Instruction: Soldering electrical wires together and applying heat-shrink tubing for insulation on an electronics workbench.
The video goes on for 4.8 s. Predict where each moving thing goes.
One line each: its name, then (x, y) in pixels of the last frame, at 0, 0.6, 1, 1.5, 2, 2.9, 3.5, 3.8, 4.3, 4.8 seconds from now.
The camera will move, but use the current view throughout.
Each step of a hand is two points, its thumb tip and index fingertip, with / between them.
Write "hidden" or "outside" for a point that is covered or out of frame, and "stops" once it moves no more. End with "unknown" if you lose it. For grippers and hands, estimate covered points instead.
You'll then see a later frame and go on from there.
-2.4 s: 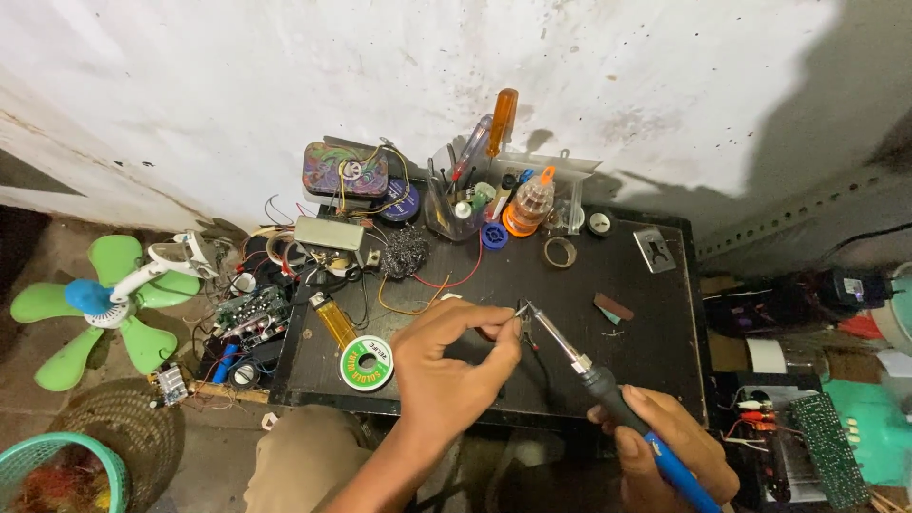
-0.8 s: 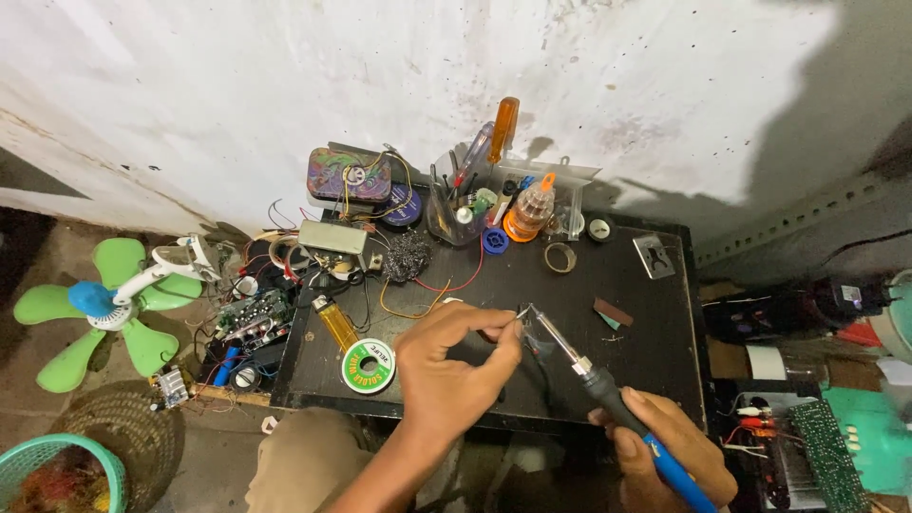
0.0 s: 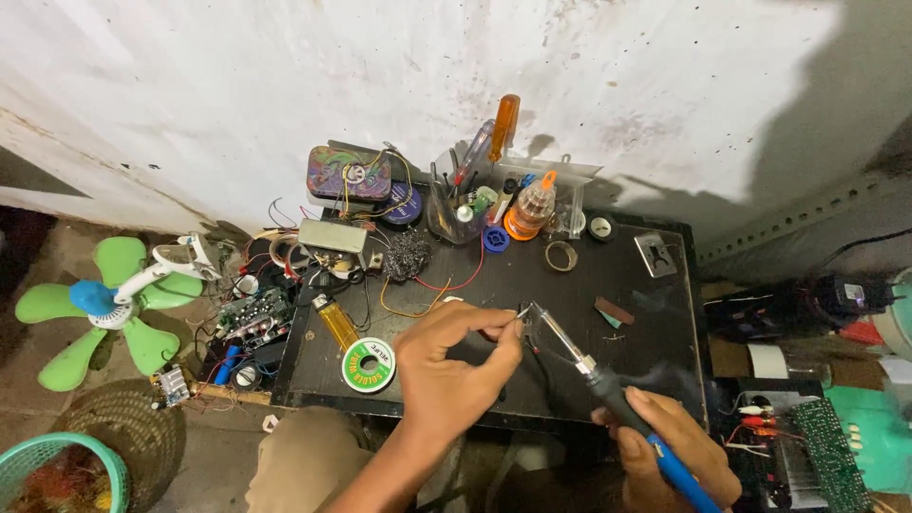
blue-handled soldering iron: (620, 402) (619, 401) (618, 401) (614, 402) (625, 403) (640, 403) (635, 405) (630, 405) stops
right hand: (627, 420)/(627, 391) (625, 422)/(626, 393) (625, 424)/(625, 388) (623, 425)/(624, 390) (636, 426)/(634, 394) (656, 426)/(652, 389) (649, 426)/(648, 389) (639, 425)/(638, 397) stops

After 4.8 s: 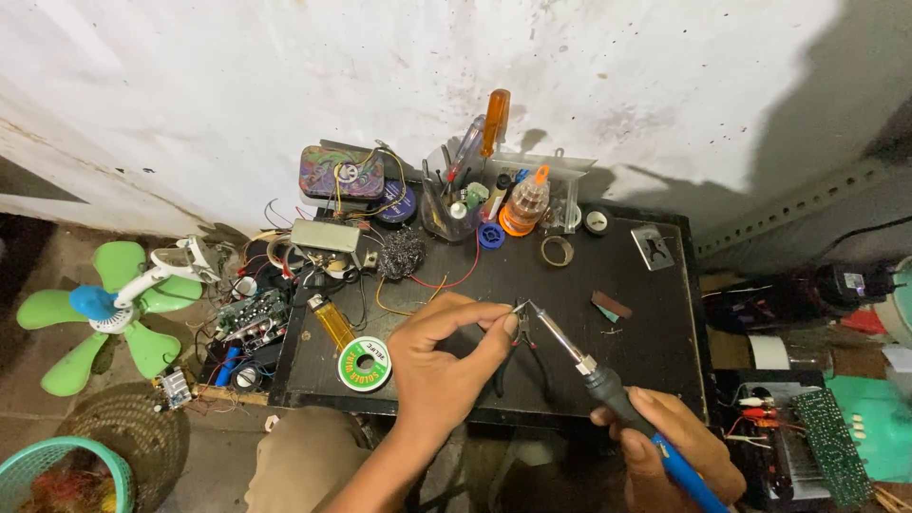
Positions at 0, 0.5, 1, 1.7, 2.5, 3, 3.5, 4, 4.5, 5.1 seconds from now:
blue-handled soldering iron: (618, 400) (625, 401) (627, 400) (624, 400) (626, 400) (629, 401) (622, 401) (637, 399) (669, 392) (653, 378)
thin grey wire: (516, 311) (516, 310) (516, 316) (516, 315) (515, 315) (516, 313) (514, 314) (514, 312) (533, 313) (584, 377)
left hand: (509, 317)/(511, 310) (510, 317)/(511, 310) (513, 319)/(513, 316) (512, 320)/(512, 315) (511, 318)/(512, 317) (513, 317)/(511, 316) (511, 318)/(511, 314) (510, 317)/(507, 311) (528, 329)/(529, 315) (569, 373)/(574, 379)
right hand: (628, 422)/(632, 394) (633, 421)/(631, 390) (639, 415)/(636, 390) (636, 417)/(633, 388) (638, 414)/(632, 389) (651, 435)/(646, 387) (637, 419)/(630, 390) (657, 426)/(654, 384) (670, 416)/(688, 369) (574, 416)/(651, 385)

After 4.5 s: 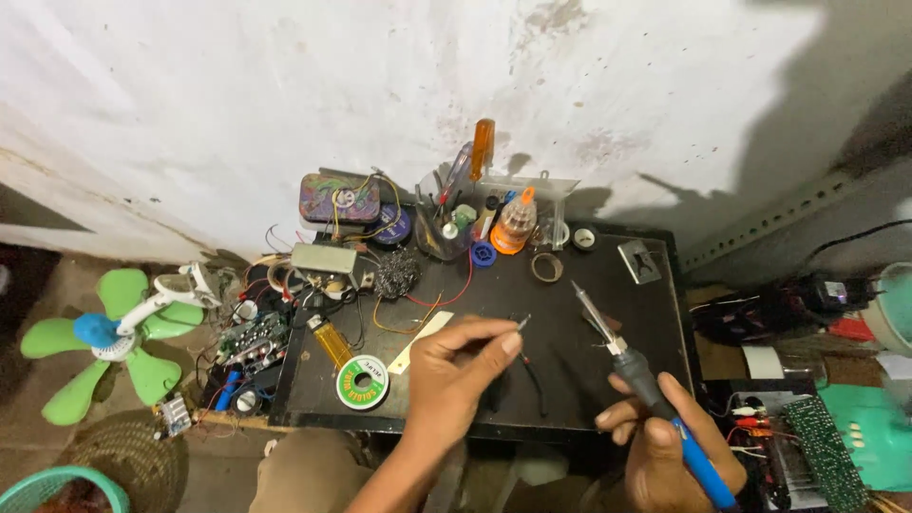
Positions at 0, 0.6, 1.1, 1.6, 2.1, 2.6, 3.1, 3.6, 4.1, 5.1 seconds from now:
blue-handled soldering iron: (653, 399) (635, 386) (639, 388) (656, 393) (660, 394) (657, 389) (656, 385) (665, 382) (650, 381) (650, 383)
thin grey wire: (520, 326) (570, 387) (576, 395) (588, 401) (589, 403) (579, 404) (583, 406) (589, 402) (579, 407) (575, 394)
left hand: (515, 342)/(517, 328) (557, 383)/(562, 388) (564, 386)/(573, 392) (583, 401)/(590, 389) (587, 401)/(594, 390) (557, 370)/(570, 351) (550, 359)/(553, 364) (553, 361)/(548, 332) (535, 355)/(546, 347) (566, 366)/(573, 364)
right hand: (654, 422)/(670, 377) (563, 425)/(633, 392) (566, 423)/(635, 398) (580, 423)/(651, 397) (588, 424)/(654, 399) (581, 417)/(648, 394) (589, 418)/(646, 388) (596, 413)/(655, 385) (586, 416)/(626, 386) (581, 404)/(628, 375)

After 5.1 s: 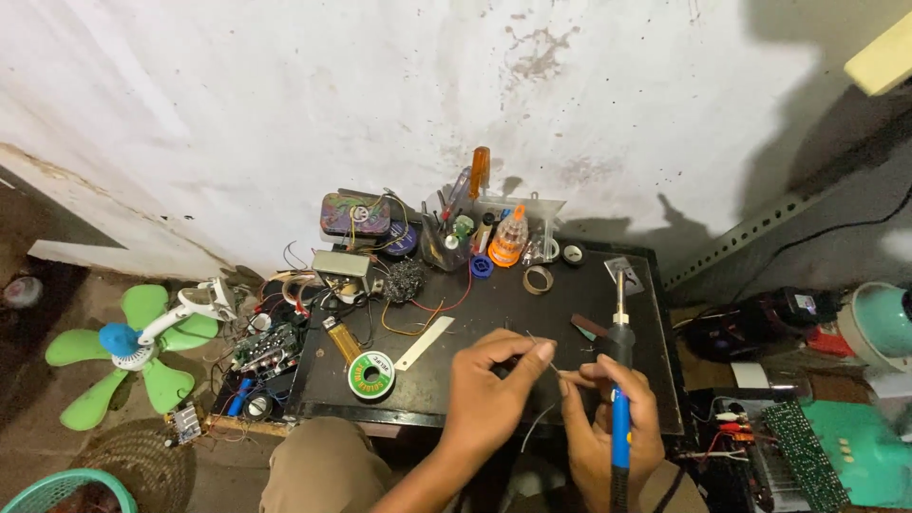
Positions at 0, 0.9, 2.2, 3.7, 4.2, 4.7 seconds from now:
blue-handled soldering iron: (621, 365) (620, 376) (612, 359) (565, 361) (569, 361) (559, 359)
thin grey wire: (557, 375) (552, 387) (494, 331) stops
left hand: (548, 348)/(555, 348) (546, 361)/(564, 359) (483, 334)/(490, 329) (459, 351)/(489, 315) (465, 342)/(484, 313) (456, 355)/(480, 327)
right hand: (564, 386)/(602, 358) (560, 392)/(601, 367) (578, 379)/(601, 356) (532, 383)/(548, 354) (532, 383)/(557, 355) (525, 382)/(542, 352)

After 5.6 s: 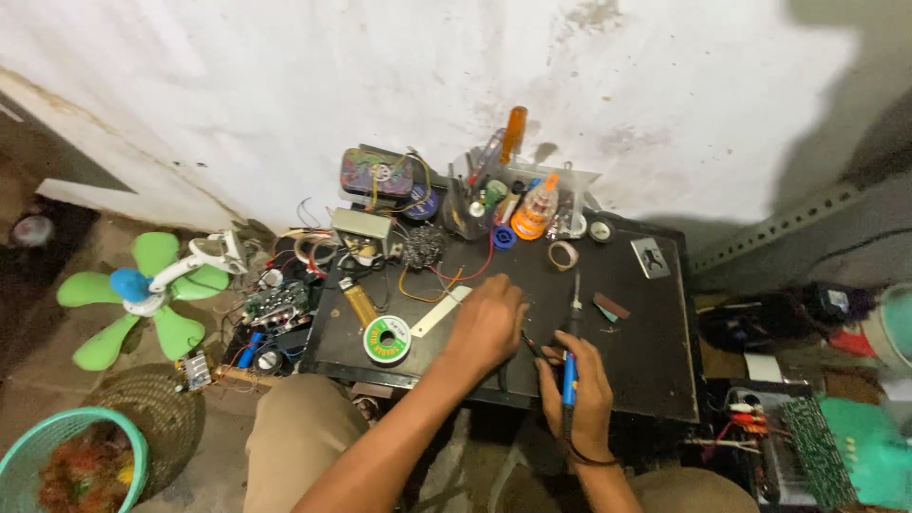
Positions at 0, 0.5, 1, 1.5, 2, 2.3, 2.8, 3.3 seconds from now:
blue-handled soldering iron: (573, 341) (594, 341) (596, 354) (587, 361) (578, 366) (573, 370) stops
thin grey wire: (524, 312) (494, 313) (503, 311) (527, 304) stops
left hand: (523, 306)/(513, 308) (463, 279)/(479, 264) (491, 291)/(482, 296) (520, 306)/(525, 300) stops
right hand: (543, 364)/(557, 336) (556, 360)/(578, 335) (595, 374)/(593, 340) (589, 380)/(591, 348) (577, 388)/(581, 357) (575, 390)/(577, 359) stops

